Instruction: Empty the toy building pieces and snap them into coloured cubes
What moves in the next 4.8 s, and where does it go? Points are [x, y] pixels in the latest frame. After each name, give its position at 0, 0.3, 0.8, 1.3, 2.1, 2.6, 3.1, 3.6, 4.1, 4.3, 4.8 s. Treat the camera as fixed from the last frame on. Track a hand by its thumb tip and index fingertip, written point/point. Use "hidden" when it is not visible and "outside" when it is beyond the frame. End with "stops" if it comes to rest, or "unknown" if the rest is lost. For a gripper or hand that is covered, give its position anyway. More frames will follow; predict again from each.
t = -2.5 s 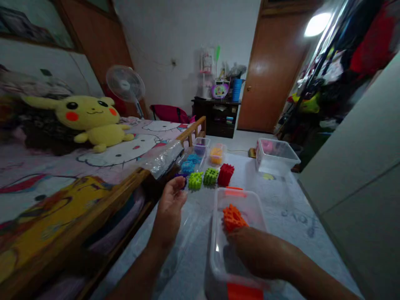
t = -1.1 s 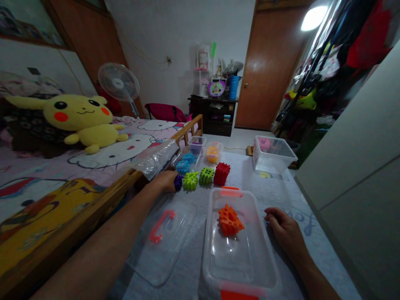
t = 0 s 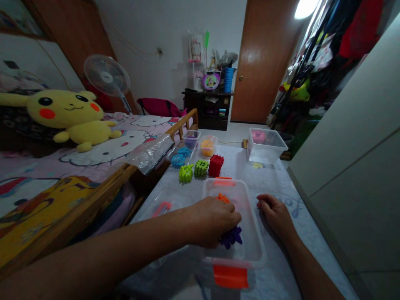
stack of purple building pieces: [231, 235] [232, 248] [233, 250] [233, 249] [228, 240] [228, 240] [228, 240] hidden hidden hidden hidden
clear lid with orange handle: [161, 212] [161, 212] [161, 212] [161, 212] [161, 225] [155, 224] [152, 208] [205, 208] [228, 221] stops
left hand: [219, 239]/[232, 227] [223, 249]/[234, 239] [231, 243]/[238, 239] [225, 236]/[235, 236] [161, 236]/[158, 206] [150, 230]/[147, 198] [151, 213]/[147, 187] [225, 238]/[240, 219] [211, 232]/[215, 208] [204, 215]/[201, 197] [205, 211]/[200, 199]
right hand: [261, 201]/[257, 200] [260, 202]/[257, 200] [260, 202]/[257, 200] [261, 202]/[257, 200] [260, 202]/[257, 200] [260, 202]/[257, 200] [263, 200]/[261, 197] [238, 211]/[240, 182] [253, 201]/[252, 187] [249, 202]/[250, 193] [247, 205]/[248, 198]

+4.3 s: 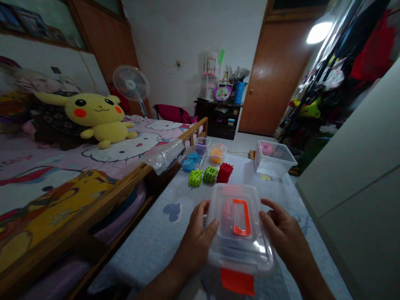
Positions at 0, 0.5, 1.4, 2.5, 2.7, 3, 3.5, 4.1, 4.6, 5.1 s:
left hand: [215, 219]/[212, 202] [216, 215]/[211, 203] [234, 275]/[241, 263] [241, 283]/[242, 262] [242, 277]/[243, 263] [240, 272]/[243, 262] [240, 269]/[244, 265] [209, 224]/[205, 212] [215, 216]/[213, 208] [218, 216]/[215, 207]
right hand: [259, 211]/[258, 203] [256, 215]/[257, 208] [237, 190]/[236, 186] [238, 192]/[232, 188] [238, 192]/[231, 188] [238, 192]/[231, 188] [238, 191]/[232, 189] [256, 199]/[249, 201] [256, 220]/[250, 212] [246, 214]/[243, 196]

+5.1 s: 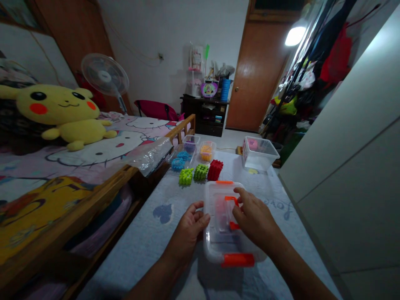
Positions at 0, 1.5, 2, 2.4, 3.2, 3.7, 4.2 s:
stack of purple building pieces: hidden hidden hidden [239, 151] [232, 157] [229, 160] [229, 160]
clear lid with orange handle: [229, 218] [237, 211] [254, 163] [241, 134] [233, 141] [230, 145] [232, 145]
clear box with orange latches: [229, 232] [237, 222] [253, 177] [241, 145] [233, 150] [229, 152] [231, 153]
left hand: [212, 213]/[208, 204] [220, 206]/[215, 197] [224, 195]/[223, 194] [230, 213]/[229, 207] [230, 214]/[229, 210] stops
right hand: [238, 207]/[234, 191] [234, 205]/[231, 186] [254, 155]/[252, 146] [242, 130]/[244, 125] unknown

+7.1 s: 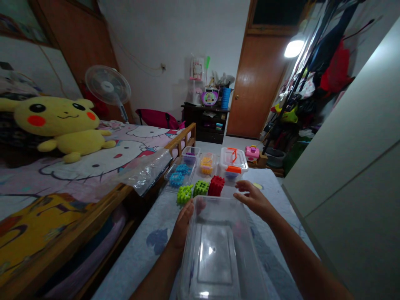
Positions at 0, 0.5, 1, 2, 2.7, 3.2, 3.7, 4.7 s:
large clear plastic tub: [220, 252] [227, 248] [256, 246] [260, 245] stops
stack of red building pieces: [217, 182] [217, 182] [217, 182] [217, 182] [220, 179] [265, 243] [270, 259] [267, 270]
left hand: [196, 203]/[200, 199] [198, 202]/[210, 201] [206, 211]/[206, 206] [214, 196]/[225, 178] [217, 187]/[222, 178] [259, 259]/[264, 241] [260, 277]/[262, 256] [268, 269]/[275, 265]
right hand: [234, 194]/[237, 187] [235, 209]/[233, 209] [254, 204]/[251, 203] [275, 210]/[264, 203] [288, 211]/[272, 206] [284, 210]/[268, 205] [281, 213]/[270, 207] [279, 214]/[270, 208]

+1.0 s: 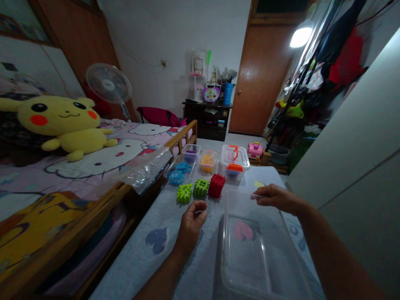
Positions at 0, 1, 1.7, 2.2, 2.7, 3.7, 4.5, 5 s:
stack of red building pieces: [217, 182] [218, 181] [221, 177] [268, 247] [273, 263] [270, 274] stops
left hand: [206, 211]/[205, 206] [214, 195]/[226, 176] [218, 186]/[223, 176] [260, 263]/[266, 244] [262, 281]/[264, 259] [270, 272]/[277, 269] [213, 199]/[223, 185] [219, 197]/[226, 189]
right hand: [256, 204]/[252, 203] [278, 210]/[267, 202] [292, 212]/[275, 206] [288, 211]/[271, 205] [285, 213]/[273, 207] [282, 215]/[273, 208] [278, 219]/[274, 210] [280, 220]/[272, 211]

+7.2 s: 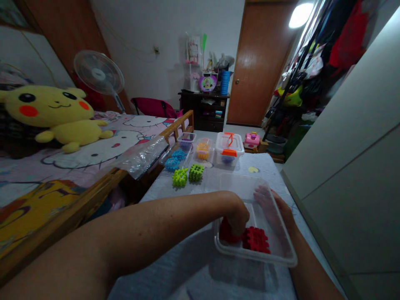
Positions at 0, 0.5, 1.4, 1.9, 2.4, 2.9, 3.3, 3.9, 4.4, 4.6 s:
stack of green building pieces: [196, 172] [196, 172] [199, 173] [200, 173] [202, 173] [206, 178] [206, 179] [206, 181] [205, 173] [216, 160]
left hand: [232, 238]/[232, 232] [244, 218]/[252, 211] unknown
right hand: [269, 194]/[263, 188] [266, 197]/[265, 191] [268, 200]/[264, 192] [264, 198]/[260, 190] [266, 201]/[264, 193] [266, 200]/[263, 193] [263, 201]/[262, 192] [263, 201]/[263, 192] [267, 199]/[263, 192] [266, 198]/[261, 191]

